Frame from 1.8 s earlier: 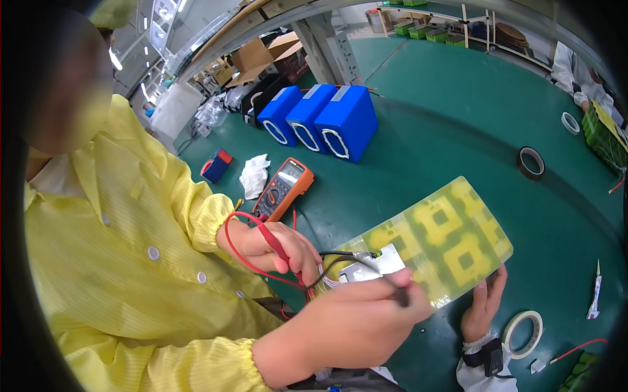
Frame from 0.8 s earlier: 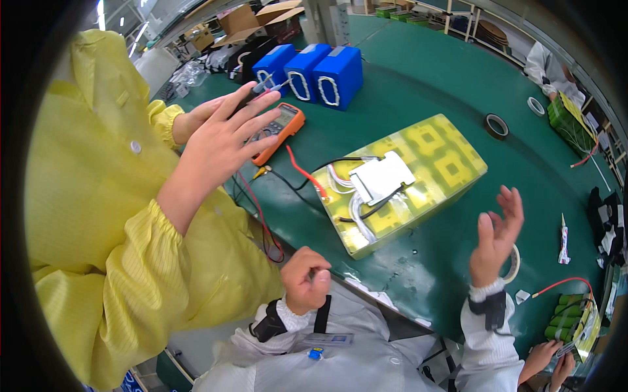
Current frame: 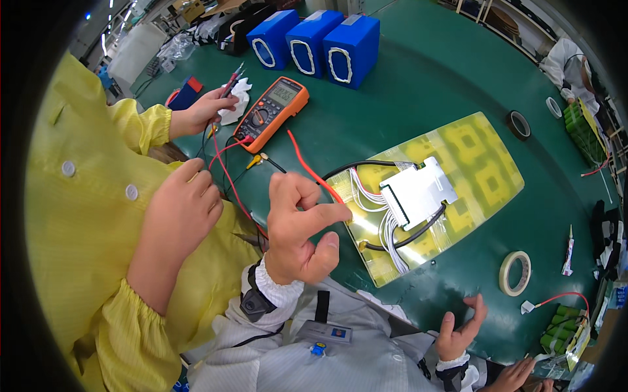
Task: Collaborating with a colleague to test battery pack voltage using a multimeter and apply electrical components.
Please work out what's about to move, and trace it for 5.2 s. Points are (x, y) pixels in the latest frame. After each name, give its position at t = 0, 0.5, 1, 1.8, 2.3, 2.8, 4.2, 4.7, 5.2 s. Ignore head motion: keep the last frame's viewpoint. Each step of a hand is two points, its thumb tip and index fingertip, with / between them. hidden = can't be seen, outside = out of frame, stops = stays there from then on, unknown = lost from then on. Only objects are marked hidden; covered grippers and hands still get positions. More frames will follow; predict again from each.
left hand: (337, 245)/(340, 211) (334, 250)/(338, 218) (323, 275)/(320, 264) (243, 268)/(261, 242) (222, 233)/(253, 229) (286, 160)/(303, 149) (361, 273)/(352, 272) (365, 268)/(353, 270) (361, 264)/(349, 268)
right hand: (449, 316)/(479, 294) (449, 313)/(481, 291) (456, 305)/(475, 308) (431, 295)/(440, 288) (440, 280)/(459, 280) (456, 282)/(469, 279) (472, 254)/(474, 243) (478, 256)/(483, 248) (488, 205)/(486, 192)

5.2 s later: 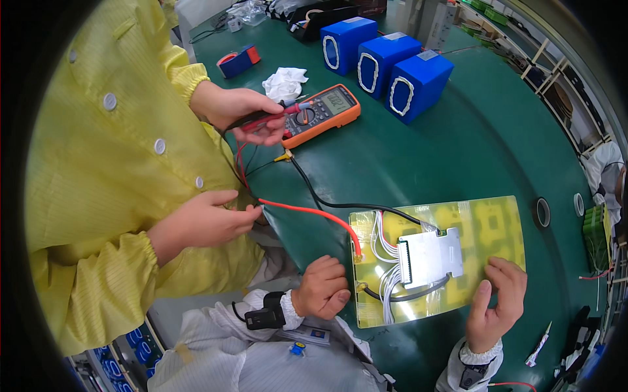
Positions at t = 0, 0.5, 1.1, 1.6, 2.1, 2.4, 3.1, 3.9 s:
left hand: (351, 293)/(338, 291) (349, 291)/(342, 287) (310, 241)/(342, 274) (426, 103)/(437, 122) (355, 233)/(365, 224) (323, 269)/(332, 281) (319, 280)/(328, 282) (330, 265)/(336, 274)
right hand: (487, 284)/(490, 271) (490, 285)/(491, 268) (484, 285)/(490, 271) (480, 287)/(487, 271) (480, 290)/(487, 273) (479, 297)/(484, 279) stops

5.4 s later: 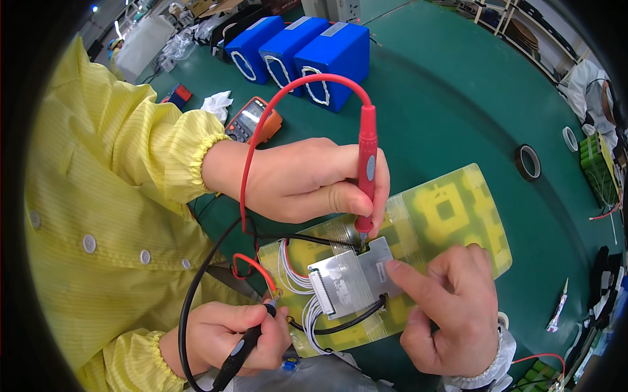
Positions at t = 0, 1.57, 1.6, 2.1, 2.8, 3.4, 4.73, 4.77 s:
left hand: (272, 312)/(271, 316) (265, 300)/(263, 317) (266, 299)/(267, 318) (277, 291)/(273, 299) (289, 274)/(280, 278) (287, 268)/(284, 274) (280, 268)/(276, 283) (279, 268)/(276, 283)
right hand: (421, 316)/(396, 270) (424, 323)/(406, 278) (424, 323)/(405, 278) (459, 299)/(456, 260) (468, 294)/(465, 254) (470, 290)/(466, 253) (462, 293)/(462, 255) (461, 293)/(460, 256)

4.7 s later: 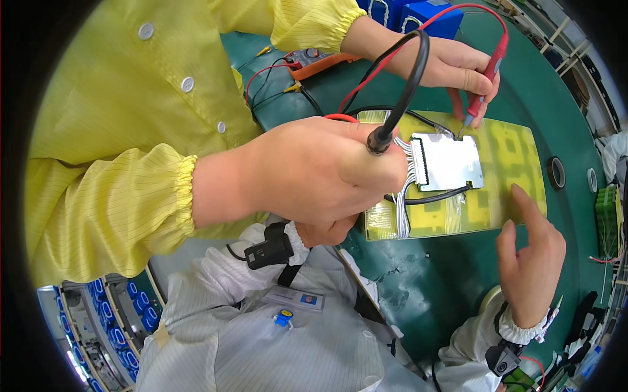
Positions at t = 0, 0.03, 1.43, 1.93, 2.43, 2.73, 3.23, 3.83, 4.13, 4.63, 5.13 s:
left hand: (375, 140)/(370, 151) (374, 140)/(370, 151) (343, 137)/(351, 146) (317, 177)/(328, 199) (381, 204)/(391, 219) (405, 214)/(418, 235) (395, 204)/(412, 223) (284, 158)/(295, 165) (294, 143)/(293, 157) (285, 176)/(295, 176) (398, 178)/(425, 181)
right hand: (512, 226)/(519, 188) (511, 225)/(518, 187) (504, 236)/(515, 195) (506, 240)/(514, 195) (506, 238)/(513, 194) (507, 240)/(516, 195) (500, 236)/(512, 198) (501, 237)/(514, 197) (504, 238)/(514, 197) stops

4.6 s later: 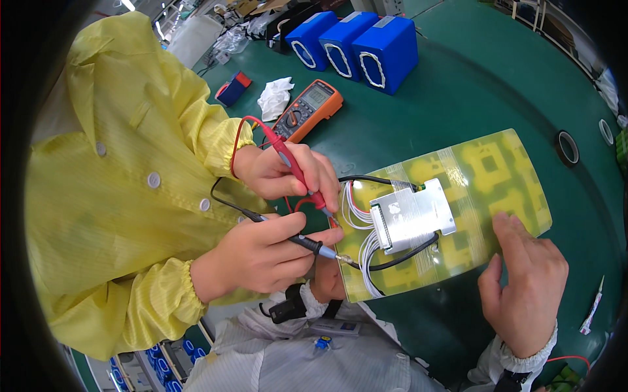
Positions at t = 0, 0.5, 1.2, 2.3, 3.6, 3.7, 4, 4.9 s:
left hand: (283, 254)/(289, 254) (365, 245)/(381, 248) (320, 250)/(341, 266) (404, 252)/(395, 259) (450, 266)/(435, 278) (449, 266)/(434, 279) (447, 267)/(432, 278) (407, 181)/(394, 195)
right hand: (504, 261)/(505, 219) (500, 260)/(505, 221) (498, 260)/(502, 225) (477, 275)/(489, 235) (502, 265)/(505, 223) (503, 265)/(505, 223) (501, 264)/(503, 222) (494, 263)/(500, 227)

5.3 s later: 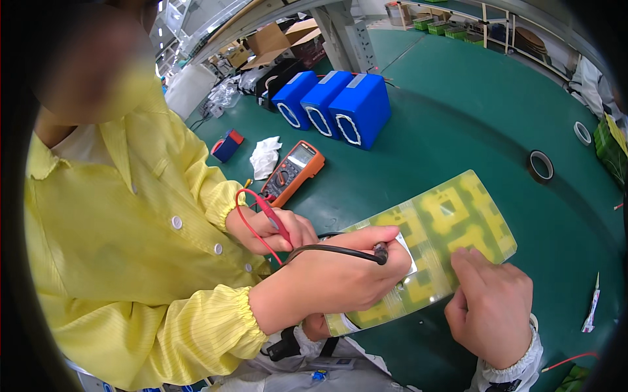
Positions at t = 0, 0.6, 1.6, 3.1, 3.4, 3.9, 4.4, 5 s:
left hand: (384, 246)/(372, 245) (386, 247)/(381, 248) (304, 260)/(296, 255) (243, 265)/(253, 256) (239, 233)/(248, 214) (346, 299)/(354, 289) (343, 300)/(354, 290) (356, 292)/(354, 297)
right hand: (466, 294)/(461, 258) (467, 292)/(461, 258) (468, 293)/(466, 258) (463, 293)/(463, 257) (463, 290)/(462, 253) (466, 293)/(465, 257) (468, 284)/(463, 252) (484, 239)/(478, 225)

